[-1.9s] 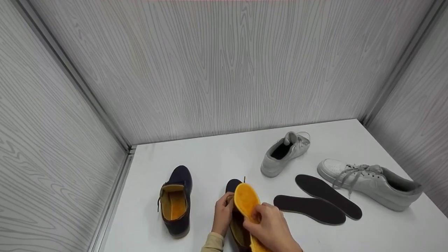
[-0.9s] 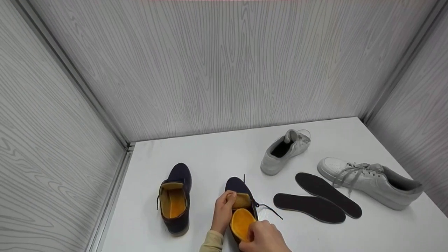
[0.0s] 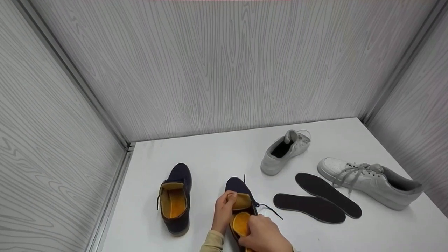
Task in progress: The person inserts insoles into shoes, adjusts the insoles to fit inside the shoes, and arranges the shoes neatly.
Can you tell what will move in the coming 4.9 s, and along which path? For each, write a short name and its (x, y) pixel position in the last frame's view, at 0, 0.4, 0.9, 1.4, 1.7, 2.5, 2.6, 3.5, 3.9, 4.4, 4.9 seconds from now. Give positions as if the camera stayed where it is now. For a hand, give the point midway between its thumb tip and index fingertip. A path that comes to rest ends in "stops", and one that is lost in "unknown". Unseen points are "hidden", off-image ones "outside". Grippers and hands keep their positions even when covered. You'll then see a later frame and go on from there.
orange insole: (242, 228) (239, 225) (239, 234) (239, 220) (240, 222) (237, 211) (237, 211) (238, 211) (238, 211) (239, 211) (240, 215)
right hand: (243, 235) (241, 225) (235, 215) (239, 229) (242, 235) (233, 218) (232, 216) (235, 214) (237, 215) (234, 216) (239, 229)

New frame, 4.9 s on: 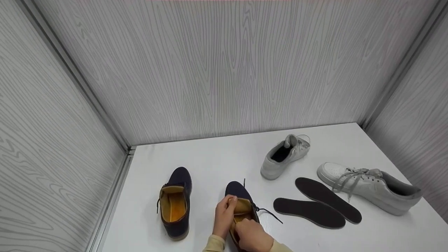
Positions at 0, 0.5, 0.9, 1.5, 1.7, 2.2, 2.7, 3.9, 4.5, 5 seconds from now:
orange insole: (239, 219) (237, 220) (240, 220) (241, 221) (241, 219) (239, 220) (238, 224) (245, 231) stops
left hand: (235, 194) (235, 194) (235, 195) (235, 195) (235, 194) (235, 194) (236, 194) (225, 208) (227, 218) (227, 217)
right hand: (238, 233) (237, 221) (238, 229) (240, 234) (240, 234) (239, 234) (238, 225) (250, 210) stops

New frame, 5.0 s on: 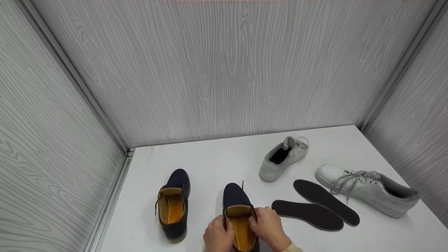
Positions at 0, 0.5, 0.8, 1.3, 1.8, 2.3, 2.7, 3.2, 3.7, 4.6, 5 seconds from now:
orange insole: (242, 232) (238, 228) (235, 225) (227, 219) (216, 213) (209, 209) (206, 203) (204, 204) (203, 205) (201, 205) (204, 207)
navy shoe: (239, 216) (236, 212) (233, 211) (225, 209) (215, 204) (208, 200) (206, 196) (205, 198) (203, 200) (202, 200) (207, 202)
left hand: (225, 219) (221, 213) (218, 211) (210, 207) (200, 200) (195, 193) (191, 188) (190, 188) (189, 188) (188, 188) (190, 183)
right hand: (251, 214) (249, 210) (245, 208) (237, 202) (226, 196) (220, 193) (217, 188) (214, 189) (212, 190) (211, 189) (211, 185)

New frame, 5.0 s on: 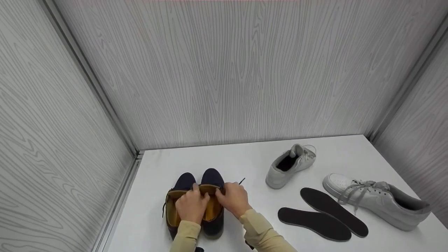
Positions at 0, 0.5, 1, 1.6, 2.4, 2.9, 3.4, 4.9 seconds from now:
left hand: (198, 187) (206, 179) (215, 175) (228, 176) (244, 175) (252, 174) (261, 171) (273, 161)
right hand: (218, 189) (226, 180) (238, 177) (256, 175) (279, 177) (289, 177) (293, 176) (289, 169)

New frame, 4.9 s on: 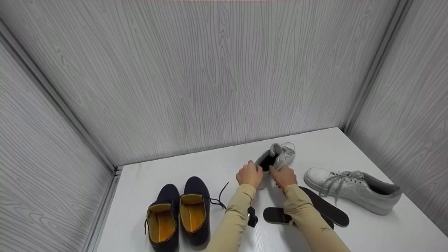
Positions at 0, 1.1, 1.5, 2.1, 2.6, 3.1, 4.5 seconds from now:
white sneaker: (271, 163) (271, 167) (270, 167) (271, 168) (267, 170) (262, 171) (251, 181)
left hand: (254, 163) (255, 168) (253, 165) (254, 168) (252, 171) (249, 173) (238, 188)
right hand: (269, 169) (268, 171) (269, 171) (271, 173) (270, 177) (268, 180) (262, 194)

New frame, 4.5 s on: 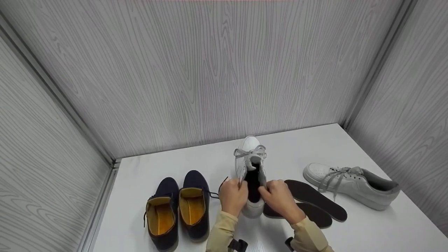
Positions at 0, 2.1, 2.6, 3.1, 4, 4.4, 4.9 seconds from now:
white sneaker: (251, 175) (244, 224) (243, 224) (242, 221) stops
right hand: (262, 188) outside outside (258, 246) (255, 244) (255, 239) (248, 216)

